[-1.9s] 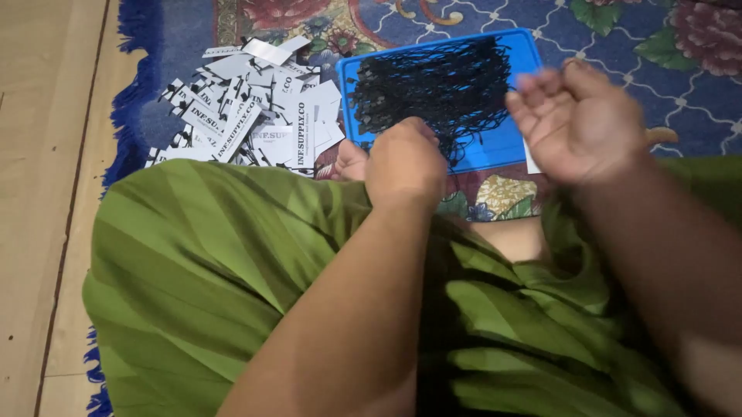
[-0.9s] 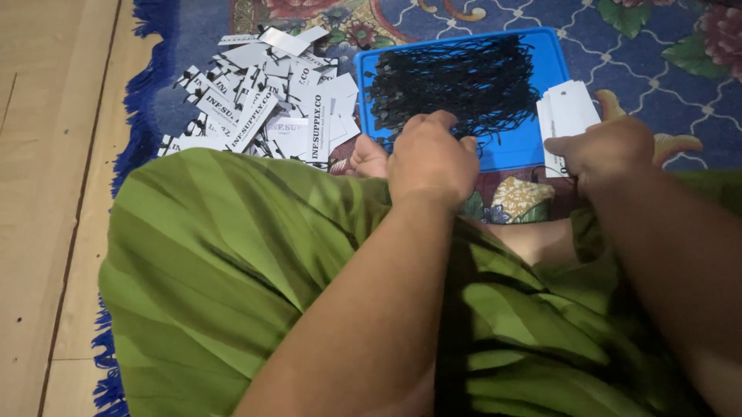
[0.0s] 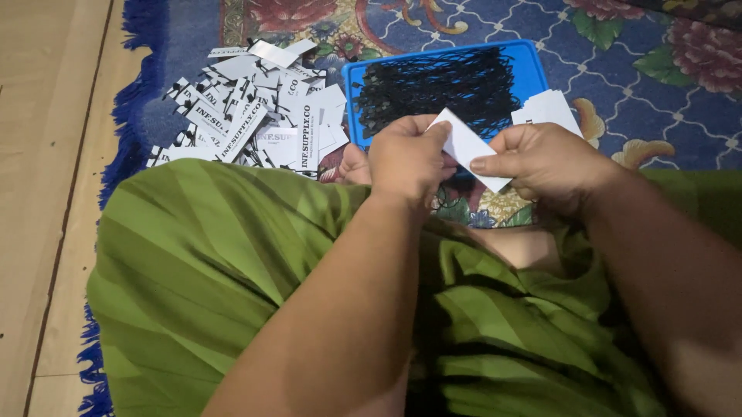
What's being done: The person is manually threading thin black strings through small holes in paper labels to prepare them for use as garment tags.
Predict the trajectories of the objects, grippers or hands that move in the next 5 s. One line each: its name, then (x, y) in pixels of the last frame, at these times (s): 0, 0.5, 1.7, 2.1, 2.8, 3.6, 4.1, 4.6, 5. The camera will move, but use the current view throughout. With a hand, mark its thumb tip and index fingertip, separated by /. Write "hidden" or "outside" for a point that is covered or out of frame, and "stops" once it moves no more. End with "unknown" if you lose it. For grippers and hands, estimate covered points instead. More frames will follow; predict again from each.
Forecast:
white INF.SUPPLY.CO paper label: (471, 151) (456, 182) (468, 150) (462, 150) (450, 152) (450, 173) (460, 134) (458, 157) (456, 165)
thin black string: hidden (467, 141) (468, 139) (473, 137) (443, 102) (461, 126) (473, 113) (471, 116) (466, 121)
left hand: (441, 126)/(441, 128) (439, 150)/(439, 159) (453, 150)/(459, 156) (459, 137)/(464, 140) (441, 110)/(444, 103) (450, 129)/(459, 126) (484, 147)/(473, 125) (457, 122)/(464, 129) (462, 123)/(467, 137)
right hand: (477, 166)/(489, 166) (490, 138)/(490, 140) (478, 133)/(473, 131) (475, 150)/(473, 144) (517, 170)/(517, 176) (474, 126)/(475, 135) (480, 112)/(481, 121) (482, 114)/(486, 117) (464, 130)/(467, 133)

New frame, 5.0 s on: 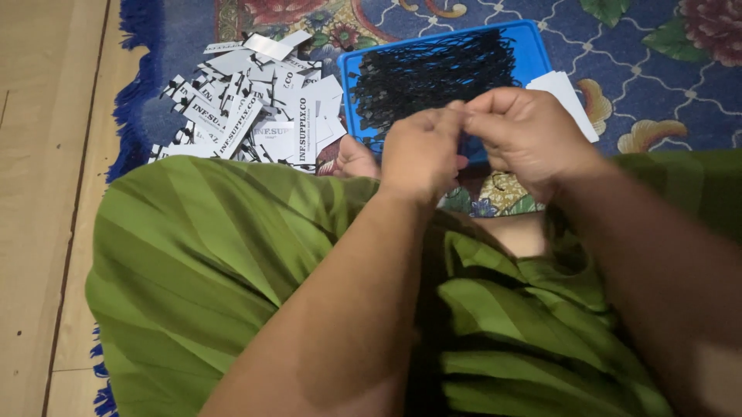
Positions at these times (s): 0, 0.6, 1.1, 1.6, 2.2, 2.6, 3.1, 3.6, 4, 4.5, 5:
white INF.SUPPLY.CO paper label: (452, 153) (449, 166) (447, 164) (448, 161) (443, 171) (440, 173) (452, 172) (446, 153) (445, 151) (443, 139) (448, 135)
thin black string: (461, 107) (453, 116) (457, 119) (452, 118) (446, 125) (449, 120) (452, 114) (455, 108) (445, 111) (452, 98) (458, 90)
left hand: (456, 109)/(463, 123) (432, 114)/(444, 119) (446, 115)/(443, 122) (434, 110)/(451, 117) (446, 108)/(443, 111) (434, 111)/(432, 102) (443, 115)/(428, 86) (444, 133)/(440, 108) (439, 127)/(436, 111) (437, 112)/(435, 94) (439, 110)/(440, 90)
right hand: (458, 116)/(461, 119) (460, 121)/(462, 116) (455, 124)/(457, 132) (468, 119)/(464, 122) (442, 127)/(448, 126) (439, 138)/(448, 138) (445, 133)/(456, 112) (462, 117)/(472, 101) (459, 125)/(451, 113) (471, 108)/(464, 106) (479, 93)/(475, 103)

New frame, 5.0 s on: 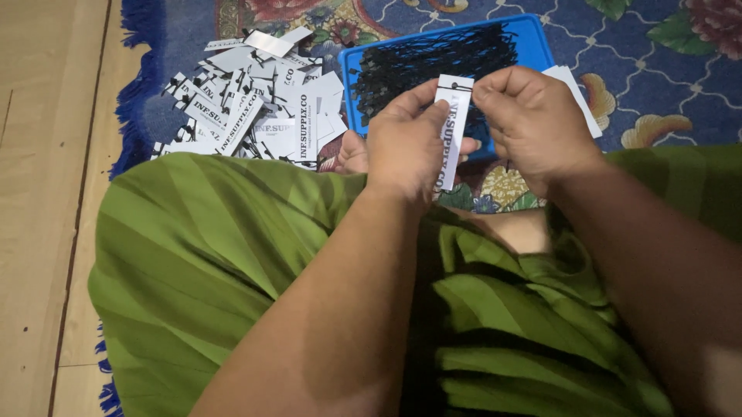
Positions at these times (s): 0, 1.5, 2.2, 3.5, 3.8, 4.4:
white INF.SUPPLY.CO paper label: (451, 133) (448, 155) hidden (439, 173) (450, 174) (469, 176)
thin black string: (460, 87) (452, 110) hidden (447, 124) (447, 131) (443, 114)
left hand: (441, 108)/(443, 87) (434, 105)/(446, 109) (461, 101)/(461, 128) (437, 115)/(444, 124) (453, 138)/(456, 136) (438, 121)/(443, 126)
right hand: (481, 90)/(478, 100) (462, 112)/(469, 115) (452, 114)/(459, 119) (458, 128)/(459, 128) (462, 120)/(462, 123) (450, 134)/(448, 115)

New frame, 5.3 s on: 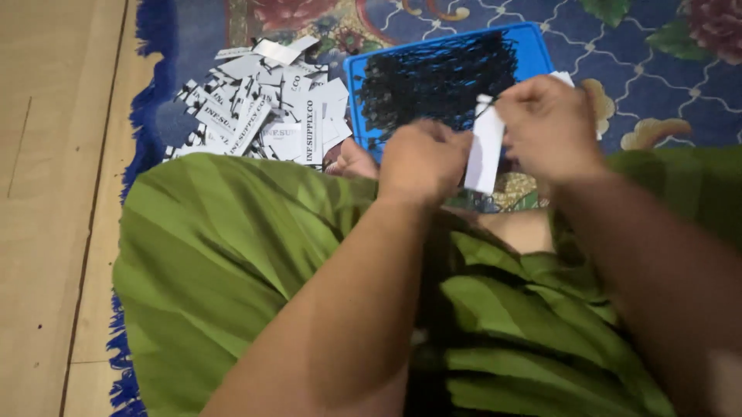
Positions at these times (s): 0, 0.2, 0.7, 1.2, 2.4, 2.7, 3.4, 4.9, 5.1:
white INF.SUPPLY.CO paper label: (486, 145) (490, 144) (283, 88) stops
thin black string: (487, 105) (492, 105) (370, 96) (256, 87) hidden hidden hidden hidden hidden
thin black string: hidden hidden hidden (456, 153) hidden hidden (485, 144) hidden hidden
left hand: (464, 141)/(453, 158) (475, 151)/(471, 174) (280, 104)/(267, 103) (447, 162)/(449, 147) (427, 134)/(432, 129) (413, 145)/(412, 133) (479, 138)/(480, 148) (498, 155)/(495, 164) (487, 149)/(490, 155)
right hand: (506, 106)/(503, 105) (511, 109)/(508, 105) (482, 126)/(485, 118) (474, 163)/(467, 155) (536, 70)/(534, 64) (546, 60)/(546, 65) (502, 143)/(500, 144) (517, 157)/(562, 147) (518, 146)/(577, 119)

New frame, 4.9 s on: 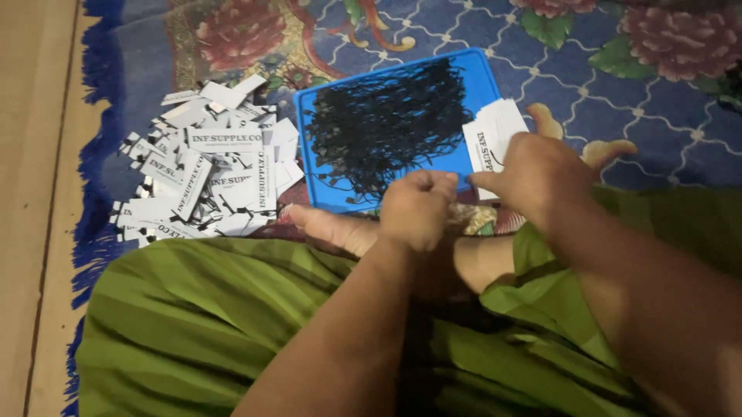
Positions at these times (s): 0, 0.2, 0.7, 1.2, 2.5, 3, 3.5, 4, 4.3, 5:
white INF.SUPPLY.CO paper label: (501, 133) (509, 131) (481, 139) (443, 197) (431, 210) (434, 218) (444, 221) (426, 213) (430, 197) (425, 202)
thin black string: hidden hidden hidden (448, 151) (442, 160) (441, 163) (447, 162) (432, 176) (436, 165) (429, 153)
left hand: (453, 181)/(452, 188) (442, 175)/(447, 180) (436, 158)/(424, 164) (430, 174)/(431, 158) (431, 159)/(432, 172) (428, 147)/(435, 156) (453, 184)/(436, 174) (416, 172)/(414, 159) (422, 158)/(418, 153) (415, 152)/(421, 156)
right hand: (472, 182)/(516, 168) (474, 169)/(530, 138) (486, 164)/(503, 155) (459, 154)/(459, 157) (453, 175)/(450, 176) (440, 149)/(446, 172) (458, 128)/(464, 135) (439, 192)/(436, 179) (439, 172)/(440, 168) (438, 165)/(438, 164)

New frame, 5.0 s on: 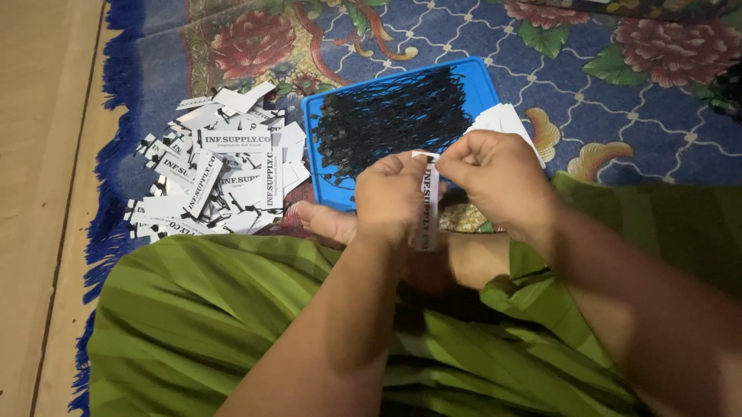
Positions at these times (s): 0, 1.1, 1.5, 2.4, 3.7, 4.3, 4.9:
left hand: (419, 156)/(425, 159) (422, 150)/(423, 145) (413, 155)/(416, 153) (415, 156)/(419, 161) (416, 162)/(421, 156) (431, 137)/(428, 153) (406, 158)/(421, 159)
right hand: (440, 168)/(440, 167) (432, 163)/(435, 166) (437, 163)/(439, 165) (440, 166)/(436, 166) (432, 165)/(438, 160) (429, 156)/(427, 161) (432, 173)/(430, 177)

